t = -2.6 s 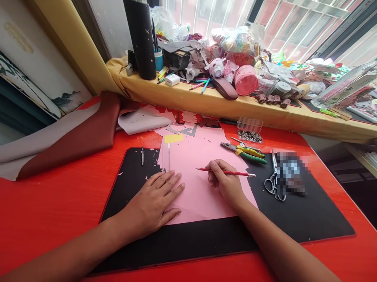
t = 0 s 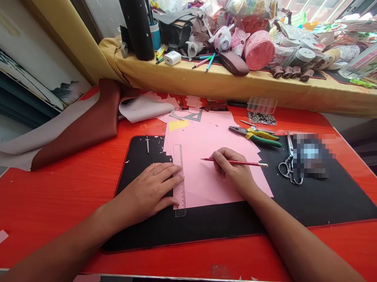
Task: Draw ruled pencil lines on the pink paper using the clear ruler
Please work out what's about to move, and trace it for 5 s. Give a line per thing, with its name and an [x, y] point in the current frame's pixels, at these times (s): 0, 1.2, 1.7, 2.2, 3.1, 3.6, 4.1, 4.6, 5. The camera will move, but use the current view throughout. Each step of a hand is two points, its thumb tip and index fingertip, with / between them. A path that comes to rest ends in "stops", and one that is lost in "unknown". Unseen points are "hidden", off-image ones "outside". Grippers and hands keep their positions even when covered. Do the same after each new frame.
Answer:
red pencil: [234, 162] [233, 163] [232, 163] [232, 163] [233, 163] [232, 162] [215, 153] [209, 155] [207, 156]
right hand: [212, 150]/[212, 163] [211, 152]/[211, 164] [210, 152]/[211, 164] [210, 152]/[211, 164] [211, 152]/[211, 164] [210, 151]/[211, 164] [194, 144]/[195, 154] [192, 146]/[192, 154] [192, 148]/[187, 149]

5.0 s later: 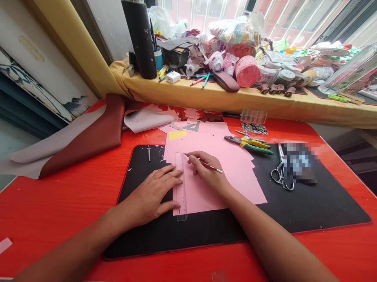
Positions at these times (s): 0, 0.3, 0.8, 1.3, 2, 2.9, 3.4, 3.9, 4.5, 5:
red pencil: [204, 163] [203, 163] [202, 164] [201, 165] [201, 166] [215, 202] [217, 210] [219, 214] [228, 197] [240, 165]
clear ruler: [181, 186] [181, 185] [180, 186] [180, 187] [180, 190] [181, 189] [181, 190] [181, 190] [184, 188] [192, 189]
left hand: [178, 202]/[183, 183] [179, 205]/[183, 184] [179, 204]/[183, 183] [179, 204]/[183, 184] [179, 204]/[184, 184] [178, 202]/[183, 184] [178, 202]/[184, 184] [178, 202]/[183, 183] [182, 196]/[186, 178] [210, 183]/[216, 165]
right hand: [190, 156]/[186, 157] [190, 156]/[186, 157] [189, 157]/[185, 157] [189, 157]/[184, 159] [188, 158]/[187, 170] [194, 190]/[191, 201] [196, 197]/[193, 210] [197, 200]/[194, 213] [209, 185]/[205, 186] [229, 158]/[226, 152]

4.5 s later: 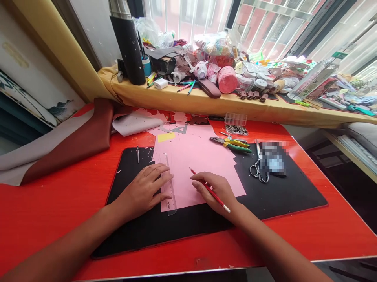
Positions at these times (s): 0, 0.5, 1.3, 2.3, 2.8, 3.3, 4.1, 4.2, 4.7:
red pencil: [210, 190] [222, 162] [224, 146] [219, 149] [212, 151] [212, 151] stops
clear ruler: [168, 183] [176, 183] [176, 183] [176, 183] [174, 165] [196, 171] [196, 164] [198, 163] [193, 163]
pink paper sheet: [197, 170] [195, 172] [197, 172] [194, 162] [192, 161] [192, 160] [191, 154] [191, 154] [188, 155]
green and yellow pliers: [230, 145] [230, 145] [239, 141] [234, 143] stops
left hand: [169, 193]/[173, 177] [197, 181]/[202, 164] [197, 177]/[202, 161] [194, 169]/[197, 154] [166, 175]/[169, 173] [187, 181]/[189, 169] [183, 162]/[184, 151] [182, 165]/[183, 155] [191, 188]/[189, 174]
right hand: [193, 181]/[190, 182] [213, 156]/[210, 152] [219, 141]/[216, 137] [209, 142]/[204, 141] [204, 148]/[200, 146] [203, 148]/[199, 147] [201, 152]/[197, 152] stops

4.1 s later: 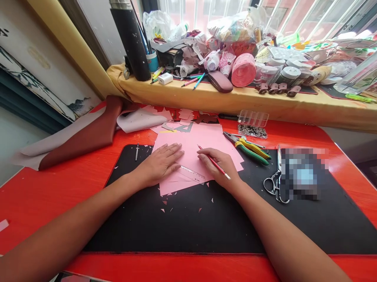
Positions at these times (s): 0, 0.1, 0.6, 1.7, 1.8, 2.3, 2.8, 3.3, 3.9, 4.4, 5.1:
red pencil: [214, 162] [215, 161] [215, 160] [211, 168] [211, 167] [210, 169] [211, 168] [212, 169] [211, 170] [211, 170] [209, 171]
clear ruler: [187, 172] [187, 171] [182, 170] [179, 169] [179, 169] [177, 168] stops
left hand: [180, 165]/[184, 153] [178, 169]/[182, 157] [184, 196]/[185, 179] [182, 200]/[179, 181] [181, 201]/[177, 181] [175, 198]/[172, 180] [176, 199]/[174, 181] [177, 197]/[174, 180] [175, 194]/[173, 179] [175, 195]/[173, 179] [176, 198]/[173, 180]
right hand: [201, 156]/[196, 155] [201, 155]/[196, 154] [201, 153]/[197, 153] [193, 159]/[190, 161] [193, 159]/[189, 162] [192, 160]/[189, 163] [194, 160]/[191, 162] [195, 160]/[191, 162] [194, 161]/[190, 162] stops

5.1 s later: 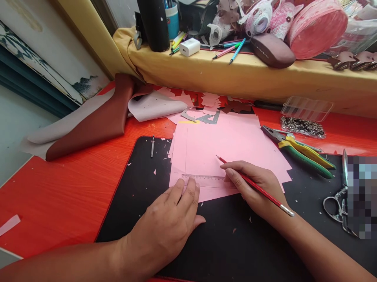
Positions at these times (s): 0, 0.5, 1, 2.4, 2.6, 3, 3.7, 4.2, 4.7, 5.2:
red pencil: [254, 186] [253, 185] [253, 183] [260, 183] [259, 183] [258, 183] [260, 182] [259, 183] [260, 183] [266, 182]
right hand: [228, 169]/[221, 170] [226, 168]/[219, 169] [225, 167]/[220, 169] [231, 166]/[225, 167] [231, 167]/[224, 167] [231, 167]/[224, 167] [232, 166]/[225, 166] [231, 166]/[224, 166] [233, 165]/[226, 166] [235, 163]/[227, 166]

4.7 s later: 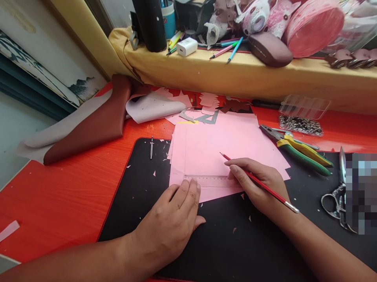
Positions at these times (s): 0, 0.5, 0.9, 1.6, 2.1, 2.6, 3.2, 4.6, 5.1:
red pencil: [259, 183] [264, 182] [254, 185] [248, 183] [247, 184] [247, 184] [247, 184] [253, 182] [266, 179]
right hand: [232, 166]/[225, 166] [234, 164]/[226, 166] [224, 173]/[215, 180] [220, 173]/[214, 185] [219, 174]/[213, 186] [218, 175]/[212, 186] [218, 174]/[213, 185] [224, 171]/[216, 182] [237, 163]/[227, 172]

